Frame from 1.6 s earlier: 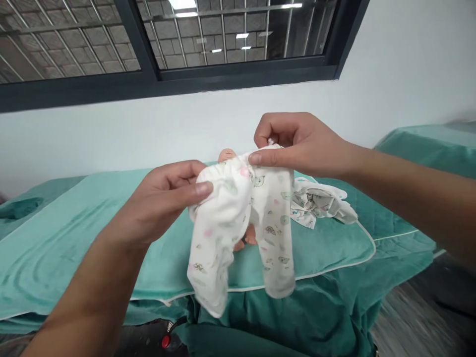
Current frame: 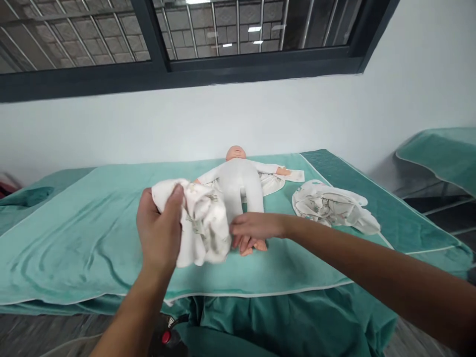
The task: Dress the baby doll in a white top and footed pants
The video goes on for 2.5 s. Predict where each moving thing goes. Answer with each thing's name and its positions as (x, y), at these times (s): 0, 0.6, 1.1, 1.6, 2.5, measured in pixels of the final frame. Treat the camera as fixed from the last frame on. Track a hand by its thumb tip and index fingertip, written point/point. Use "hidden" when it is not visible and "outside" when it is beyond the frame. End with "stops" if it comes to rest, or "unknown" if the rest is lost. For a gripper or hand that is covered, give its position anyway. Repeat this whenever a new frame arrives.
baby doll: (239, 183) (240, 180) (211, 173) (158, 172) (164, 179)
white baby pants with pastel print: (197, 223) (195, 221) (195, 221) (195, 221) (216, 232)
plain-looking white baby top: (274, 182) (274, 182) (274, 182) (274, 182) (258, 192)
left hand: (177, 186)/(173, 194) (238, 185)/(234, 185) (206, 167)/(211, 173) (156, 175)/(160, 181) (224, 205)/(234, 201)
right hand: (227, 233)/(233, 238) (241, 158)/(252, 151) (211, 150)/(215, 155) (168, 157)/(171, 153) (242, 216)/(242, 219)

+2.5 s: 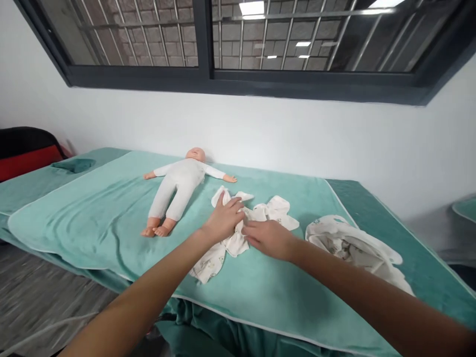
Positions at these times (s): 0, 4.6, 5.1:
white baby top with teal print: (356, 248) (370, 239) (361, 236)
white footed pants with teal print: hidden (341, 264) (334, 257)
right hand: (247, 237)/(246, 239) (389, 210)/(379, 206) (376, 205)/(369, 207)

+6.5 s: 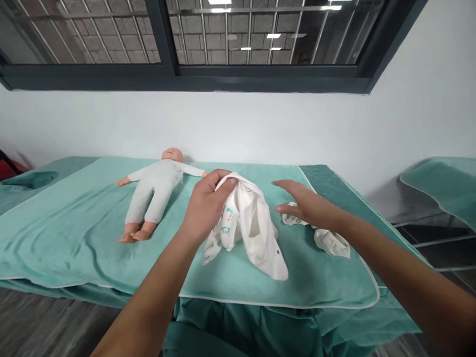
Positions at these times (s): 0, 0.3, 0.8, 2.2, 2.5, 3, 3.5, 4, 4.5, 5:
white baby top with teal print: (245, 223) (234, 237) (235, 234) (252, 208) (249, 234) (244, 228) (241, 208) stops
white footed pants with teal print: (327, 238) (318, 239) (338, 254) (339, 248) stops
left hand: (234, 177)/(236, 181) (231, 187)/(233, 192) (230, 185)/(230, 189) (188, 190)/(191, 181) (218, 206)/(221, 199) (230, 202)/(226, 193) (229, 187)/(222, 180) (232, 186)/(224, 182) (234, 193)/(228, 186) (237, 197)/(234, 191)
right hand: (279, 206)/(275, 186) (304, 227)/(302, 220) (324, 229)/(324, 225) (319, 187)/(304, 182) (269, 200)/(261, 194) (245, 207)/(252, 194) (243, 189)/(248, 180) (244, 189)/(249, 183) (241, 192)/(245, 185) (241, 193)/(248, 186)

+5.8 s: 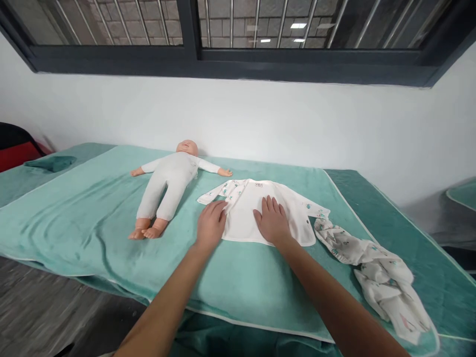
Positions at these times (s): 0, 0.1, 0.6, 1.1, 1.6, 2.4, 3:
left hand: (224, 211)/(230, 204) (219, 210)/(226, 203) (207, 195)/(205, 186) (212, 197)/(215, 197) (212, 193)/(214, 195) (210, 193)/(213, 195) (212, 195)/(214, 203)
right hand: (256, 210)/(264, 198) (255, 209)/(261, 196) (246, 195)/(248, 187) (229, 204)/(230, 197) (220, 248)/(217, 228) (307, 208)/(305, 206) (239, 182)/(241, 186)

